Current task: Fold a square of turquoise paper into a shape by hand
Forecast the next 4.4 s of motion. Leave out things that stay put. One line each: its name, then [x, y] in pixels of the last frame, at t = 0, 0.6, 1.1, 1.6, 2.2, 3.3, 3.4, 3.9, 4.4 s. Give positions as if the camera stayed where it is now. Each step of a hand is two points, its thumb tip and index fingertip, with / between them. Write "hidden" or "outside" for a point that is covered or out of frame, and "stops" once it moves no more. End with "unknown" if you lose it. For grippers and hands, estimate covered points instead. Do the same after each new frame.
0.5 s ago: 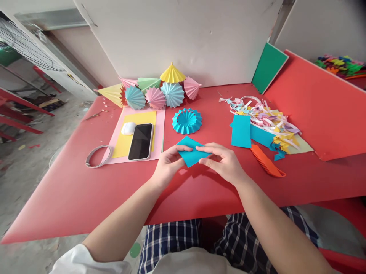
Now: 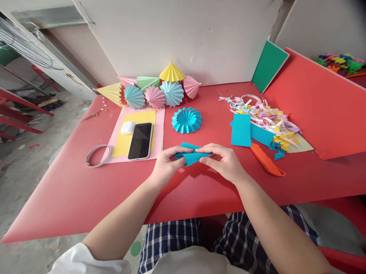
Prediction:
left hand: [186, 160]/[190, 151] [188, 158]/[189, 138] [195, 158]/[188, 137] stops
right hand: [200, 160]/[196, 151] [202, 155]/[200, 140] [203, 152]/[202, 136] [203, 152]/[201, 137] [206, 147]/[206, 134] [212, 143]/[209, 132] [209, 144]/[208, 132] [213, 142]/[212, 132] [204, 149]/[205, 135]

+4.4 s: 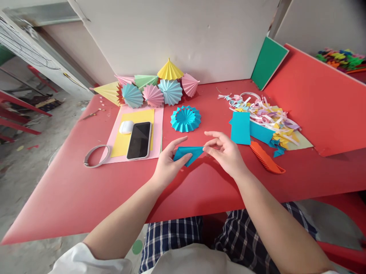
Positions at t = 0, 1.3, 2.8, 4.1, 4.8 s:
turquoise origami paper: [189, 155] [192, 154] [194, 155] [192, 154] [196, 147]
left hand: [192, 154]/[187, 137] [187, 149]/[186, 136] [192, 155]/[189, 138] [195, 158]/[187, 136] [193, 155]/[184, 135]
right hand: [204, 147]/[204, 134] [201, 151]/[200, 136] [199, 154]/[197, 138] [199, 156]/[198, 159] [203, 148]/[202, 151]

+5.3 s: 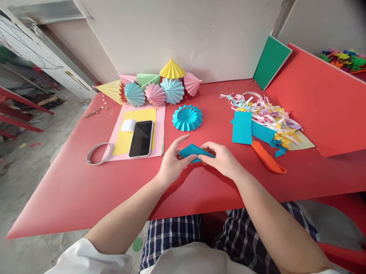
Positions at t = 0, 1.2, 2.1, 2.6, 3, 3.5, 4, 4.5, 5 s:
turquoise origami paper: [193, 152] [191, 150] [191, 146] [188, 143] [184, 141] [200, 145] [205, 148] [207, 158] [208, 158]
left hand: [197, 155]/[189, 136] [194, 152]/[187, 135] [191, 149]/[182, 132] [193, 151]/[172, 129] [189, 148]/[170, 128] [199, 158]/[186, 131] [195, 154]/[196, 153] [197, 155]/[199, 155] [196, 155]/[196, 157]
right hand: [199, 156]/[198, 153] [202, 155]/[202, 153] [202, 156]/[201, 146] [197, 160]/[197, 135] [197, 162]/[196, 137] [201, 152]/[203, 130] [204, 150]/[206, 140] [203, 153]/[202, 152] [210, 142]/[211, 148]

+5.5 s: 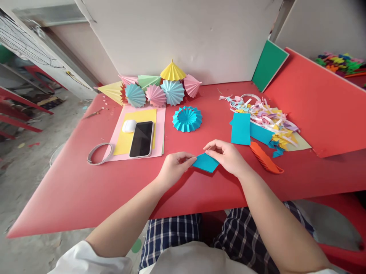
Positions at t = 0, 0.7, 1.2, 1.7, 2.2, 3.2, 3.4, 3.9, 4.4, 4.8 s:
turquoise origami paper: [206, 162] [209, 172] [208, 174] [209, 174] [209, 175] [214, 174] [214, 174] [213, 176] [206, 175] [208, 174]
left hand: [196, 158]/[196, 161] [215, 210]/[206, 177] [220, 207]/[208, 176] [206, 213]/[207, 179] [197, 211]/[203, 185] [215, 185]/[212, 166] [220, 194]/[212, 168] [225, 203]/[212, 169] [202, 199]/[193, 172] [204, 190]/[206, 177]
right hand: [207, 151]/[205, 151] [207, 177]/[205, 170] [209, 179]/[204, 167] [208, 180]/[205, 166] [208, 180]/[205, 166] [212, 180]/[210, 163] [212, 180]/[210, 163] [217, 191]/[212, 176] stops

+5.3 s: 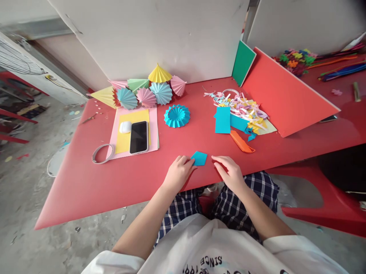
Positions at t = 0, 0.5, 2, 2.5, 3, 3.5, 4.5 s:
turquoise origami paper: [200, 158] [199, 158] [206, 144] [207, 140] [221, 136] [223, 124] [213, 126]
left hand: [196, 165]/[195, 162] [191, 161]/[194, 161] [199, 134]/[202, 132] [208, 136]/[213, 129] [208, 137]/[213, 133] [213, 133]/[210, 119] [215, 128]/[216, 130]
right hand: [218, 164]/[211, 157] [212, 160]/[207, 156] [214, 137]/[213, 132] [218, 139]/[219, 136] [214, 135]/[216, 127] [225, 119]/[231, 124] [223, 117]/[224, 125]

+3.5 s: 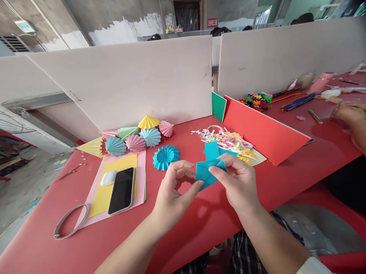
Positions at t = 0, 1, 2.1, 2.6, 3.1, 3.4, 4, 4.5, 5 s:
turquoise origami paper: [208, 172] [200, 173] [201, 176] [199, 187] [192, 203] [193, 199] stops
left hand: [201, 182]/[194, 169] [202, 176]/[204, 176] [202, 178]/[202, 182] [201, 173]/[199, 177] [197, 190]/[193, 195] [193, 207]/[193, 195] [208, 243]/[197, 199] [209, 244]/[198, 201] [211, 250]/[200, 203]
right hand: [209, 167]/[216, 172] [207, 164]/[210, 172] [208, 164]/[208, 168] [198, 169]/[200, 173] [196, 185]/[198, 188] [195, 187]/[197, 190] [194, 188]/[196, 189] stops

